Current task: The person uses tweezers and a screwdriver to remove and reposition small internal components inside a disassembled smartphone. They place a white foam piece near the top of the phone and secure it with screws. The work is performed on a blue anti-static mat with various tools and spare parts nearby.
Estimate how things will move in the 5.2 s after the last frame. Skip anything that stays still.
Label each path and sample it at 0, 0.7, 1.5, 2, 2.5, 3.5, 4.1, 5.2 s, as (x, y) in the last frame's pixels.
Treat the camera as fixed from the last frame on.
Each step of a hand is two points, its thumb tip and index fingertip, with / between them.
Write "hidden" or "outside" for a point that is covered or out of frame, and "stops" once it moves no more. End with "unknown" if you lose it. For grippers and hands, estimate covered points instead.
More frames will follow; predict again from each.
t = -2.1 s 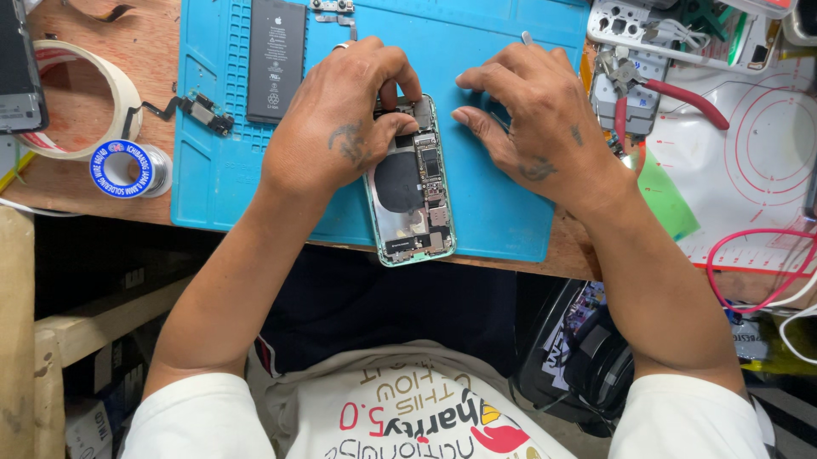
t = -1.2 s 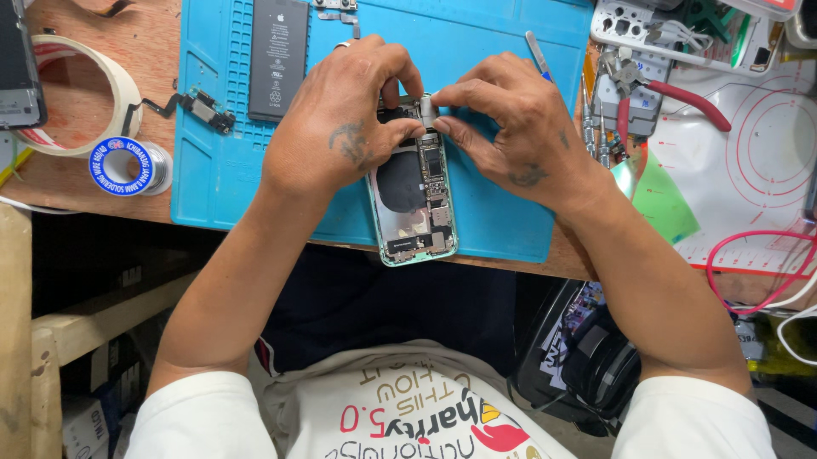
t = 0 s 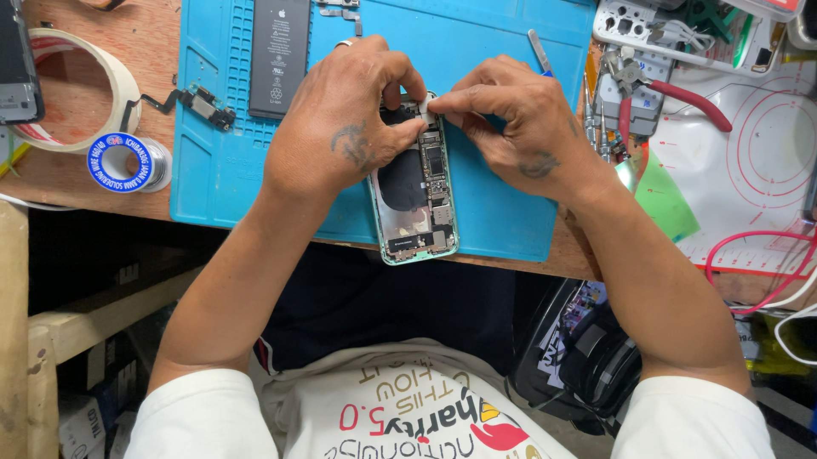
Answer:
left hand: (424, 127)/(413, 100) (424, 130)/(415, 100) (428, 133)/(409, 94) (432, 136)/(406, 97) (432, 135)/(414, 100) (429, 131)/(419, 98) (432, 128)/(420, 98) (430, 110)/(415, 87)
right hand: (455, 120)/(435, 110) (453, 112)/(440, 97) (434, 125)/(439, 109) (434, 121)/(439, 96) (435, 124)/(434, 108) (458, 109)/(440, 93) (518, 54)/(511, 36) (511, 60)/(507, 50)

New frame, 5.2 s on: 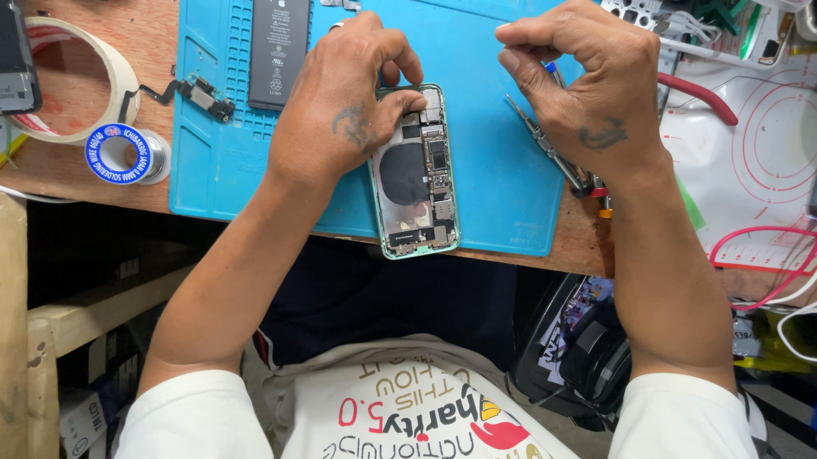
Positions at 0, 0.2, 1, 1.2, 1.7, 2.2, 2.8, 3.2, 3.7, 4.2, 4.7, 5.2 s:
silver screwdriver with black cap: (545, 145) (545, 145) (545, 145) (550, 145) (547, 49) (505, 28) (515, 118) (544, 107) stops
silver screwdriver with red cap: (596, 184) (596, 184) (596, 184) (596, 184) (596, 184) (596, 184) (596, 184) (596, 184) (596, 184) (606, 145) (656, 147) (541, 91)
left hand: (428, 102)/(413, 79) (430, 102)/(412, 80) (412, 54)/(412, 49) outside outside outside outside outside outside outside outside outside
right hand: (511, 52)/(508, 41) (511, 55)/(508, 41) (543, 140)/(555, 104) (552, 164)/(572, 154) (537, 37)/(549, 32) (484, 40)/(503, 12) (521, 139)/(542, 111) (576, 137)/(592, 120) (573, 131)/(585, 121) (616, 169)/(633, 143) (661, 178)/(679, 148) (560, 158)/(562, 115)

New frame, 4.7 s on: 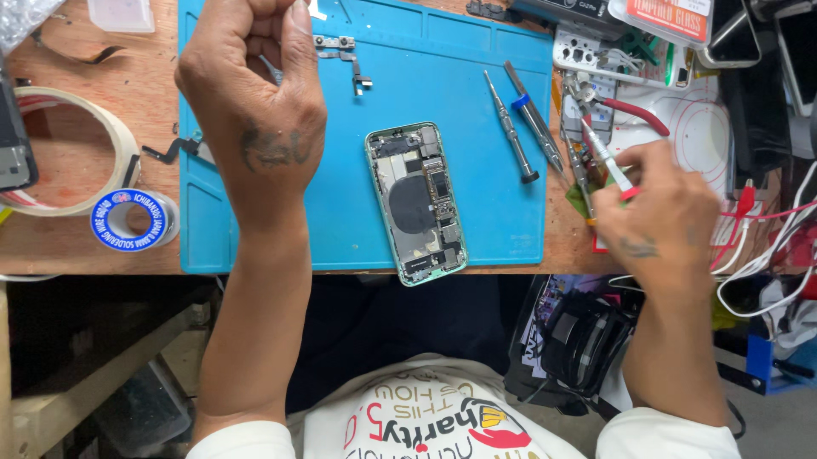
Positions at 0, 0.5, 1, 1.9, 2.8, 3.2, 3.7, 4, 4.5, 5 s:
silver screwdriver with red cap: (608, 159) (512, 123) (526, 115) (500, 18) outside (506, 36) (500, 43) (500, 45) (510, 49) (514, 51)
left hand: (297, 6)/(310, 16) (303, 3)/(307, 9) (295, 2)/(303, 4) outside/(281, 8) (301, 10)/(306, 15) (400, 88)/(393, 65) (412, 89)/(409, 73) (415, 88)/(408, 79) (413, 89)/(405, 85) (416, 98)/(406, 87)
right hand: (614, 185)/(626, 158) (535, 180)/(534, 143) (534, 106)/(529, 100) (481, 32)/outside outside (520, 27)/outside (514, 34)/outside (513, 35)/outside (513, 45)/outside (512, 57)/(564, 8)

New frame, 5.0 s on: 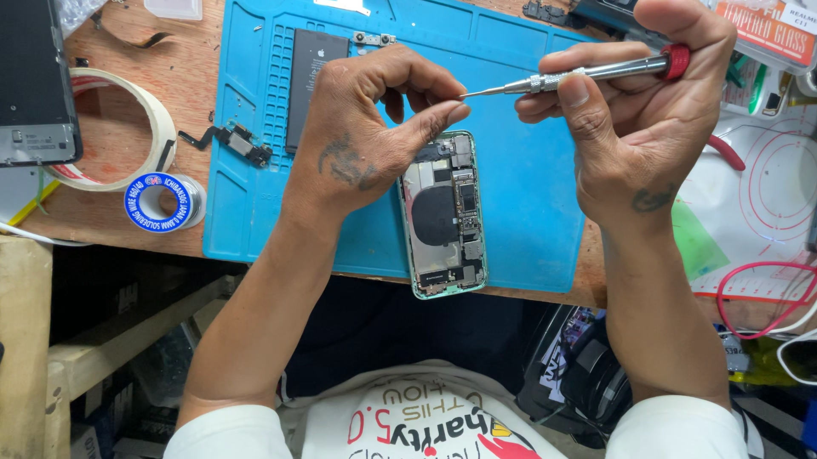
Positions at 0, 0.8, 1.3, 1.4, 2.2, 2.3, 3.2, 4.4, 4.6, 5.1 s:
opened mint-green smartphone: (443, 214) (443, 214) (443, 214) (443, 214) (425, 223) stops
silver screwdriver with red cap: (577, 78) (571, 86) (559, 98) (538, 112) (514, 122) stops
left hand: (467, 113)/(458, 102) (462, 116)/(453, 103) (428, 108)/(422, 95) (422, 126)/(412, 115) (417, 141)/(409, 136) (416, 140)/(410, 135) (444, 179)/(425, 137) (450, 181)/(435, 140) (447, 176)/(432, 140) (444, 175)/(427, 143)
right hand: (574, 84)/(639, 39) (565, 94)/(635, 48) (544, 105)/(613, 58) (521, 121)/(578, 66) (492, 125)/(537, 74) (492, 125)/(537, 74) (495, 124)/(539, 71) (495, 128)/(537, 73) stops

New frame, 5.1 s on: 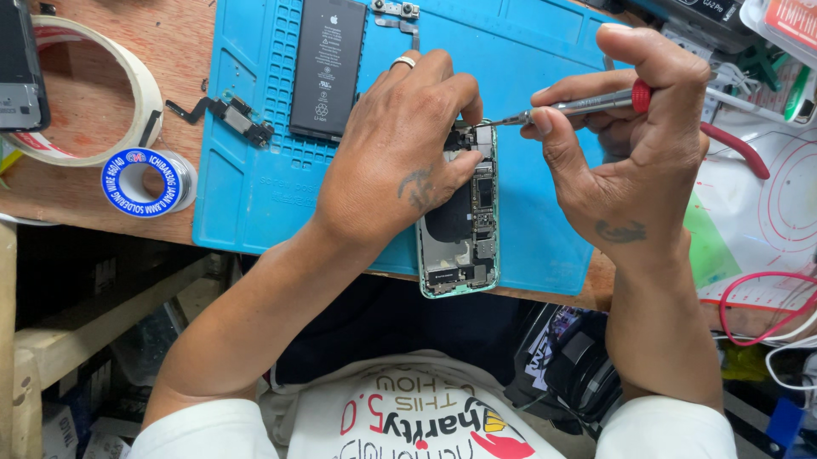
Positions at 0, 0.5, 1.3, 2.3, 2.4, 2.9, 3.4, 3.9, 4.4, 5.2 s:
silver screwdriver with red cap: (568, 108) (563, 123) (558, 118) (554, 118) (553, 118) (542, 120) (540, 118) (539, 114) (532, 121) (536, 115)
right hand: (544, 115)/(615, 56) (534, 127)/(598, 78) (546, 123)/(606, 73) (530, 136)/(597, 69) (540, 138)/(594, 71) (522, 140)/(577, 70) (506, 136)/(573, 68) (515, 134)/(576, 57) (494, 133)/(560, 50) (500, 121)/(563, 54)

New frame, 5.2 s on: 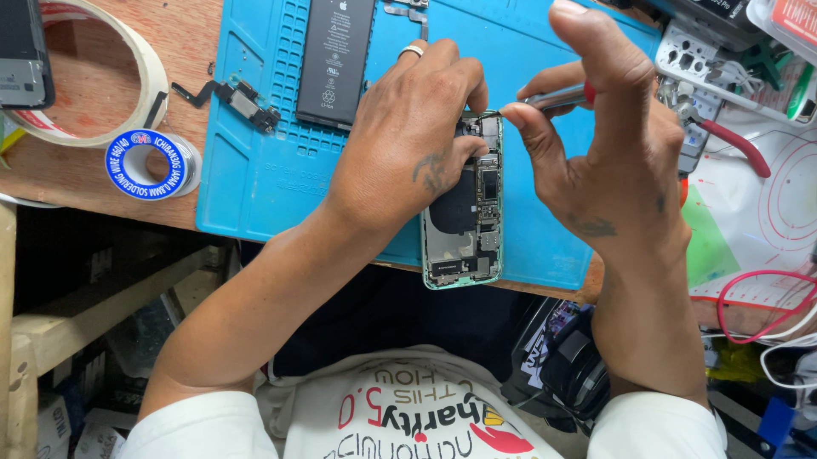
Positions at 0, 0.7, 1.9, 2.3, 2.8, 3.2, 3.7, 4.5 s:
silver screwdriver with red cap: (545, 102) (541, 107) outside (626, 50) (639, 44) (607, 55) (607, 65) (592, 56)
left hand: (488, 149)/(470, 109) (486, 149)/(467, 110) (451, 14)/(439, 14) (490, 70)/(473, 40) (510, 110)/outside (500, 80)/(448, 4) (439, 122)/(428, 116) (398, 108)/(395, 105)
right hand: (508, 110)/(577, 38) (505, 115)/(568, 56) outside (605, 50)/(713, 9) (617, 72)/(718, 2) (586, 78)/(672, 20) (582, 78)/(671, 26) (582, 72)/(652, 6)

